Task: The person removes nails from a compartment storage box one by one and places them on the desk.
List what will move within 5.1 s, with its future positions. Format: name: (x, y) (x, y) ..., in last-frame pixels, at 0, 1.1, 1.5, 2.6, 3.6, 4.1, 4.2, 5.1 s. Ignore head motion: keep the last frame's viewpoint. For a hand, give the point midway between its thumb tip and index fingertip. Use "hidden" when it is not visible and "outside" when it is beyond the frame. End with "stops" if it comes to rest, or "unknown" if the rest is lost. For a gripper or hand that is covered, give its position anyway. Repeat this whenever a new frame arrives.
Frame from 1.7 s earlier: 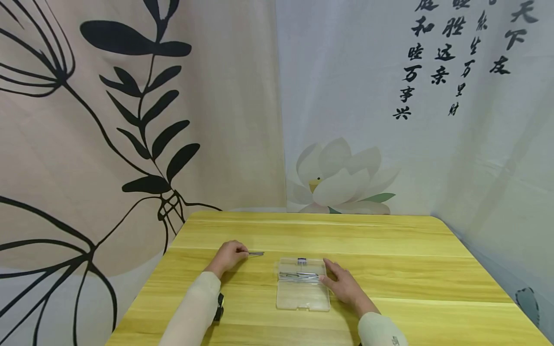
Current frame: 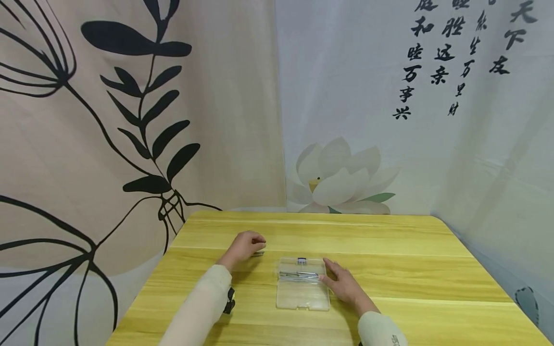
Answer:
left hand: (261, 244) (295, 260) (300, 266) (300, 273) (300, 273) (299, 274) stops

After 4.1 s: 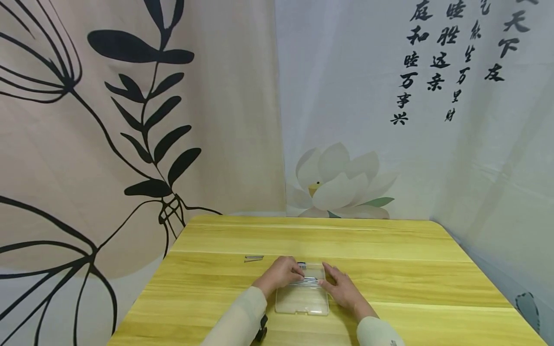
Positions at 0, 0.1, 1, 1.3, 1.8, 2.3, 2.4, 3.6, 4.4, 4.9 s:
silver metal nail: hidden hidden hidden hidden (305, 276) (297, 264) (295, 262) (256, 258) stops
left hand: (298, 278) (298, 279) (297, 280) (297, 280) (295, 276) (287, 264) (284, 261) (249, 258) (244, 262) (245, 262)

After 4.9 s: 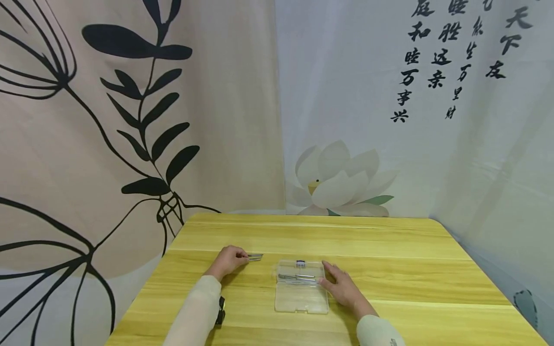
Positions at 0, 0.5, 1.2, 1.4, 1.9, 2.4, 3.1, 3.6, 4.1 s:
left hand: (244, 260) (242, 257) (250, 250) (253, 249) (270, 248) (286, 255) (296, 269) (297, 272) (297, 276)

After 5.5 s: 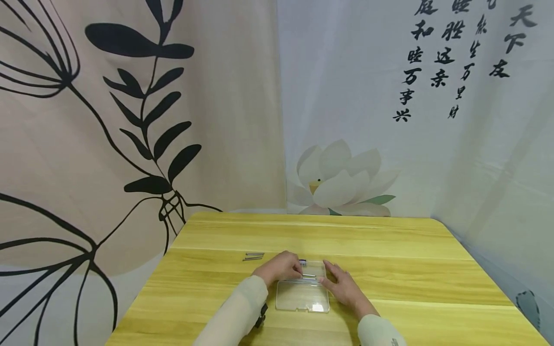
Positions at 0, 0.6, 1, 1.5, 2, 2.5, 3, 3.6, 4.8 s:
silver metal nail: hidden hidden hidden hidden hidden hidden hidden (309, 276) (302, 259)
left hand: (297, 277) (297, 277) (298, 277) (298, 278) (298, 278) (301, 278) (301, 278) (299, 278) (289, 261)

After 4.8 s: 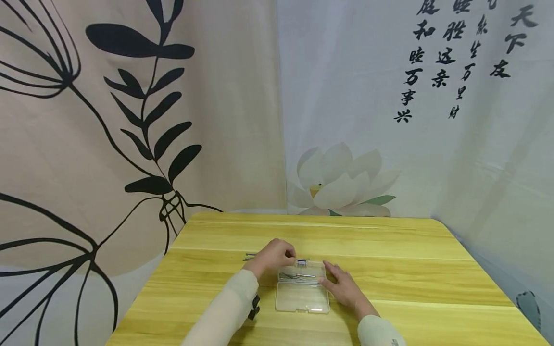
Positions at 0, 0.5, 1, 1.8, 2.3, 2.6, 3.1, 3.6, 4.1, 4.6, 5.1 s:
silver metal nail: (301, 259) (287, 253) (269, 253) (253, 260) stops
left hand: (288, 261) (275, 254) (259, 254) (242, 260) (242, 261) (243, 260) (247, 256) (261, 253) (276, 257) (287, 266) (292, 272)

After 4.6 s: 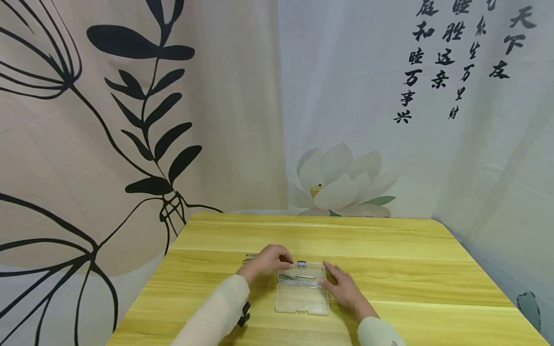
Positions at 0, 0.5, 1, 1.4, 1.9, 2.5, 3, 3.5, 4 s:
left hand: (287, 266) (292, 272) (294, 276) stops

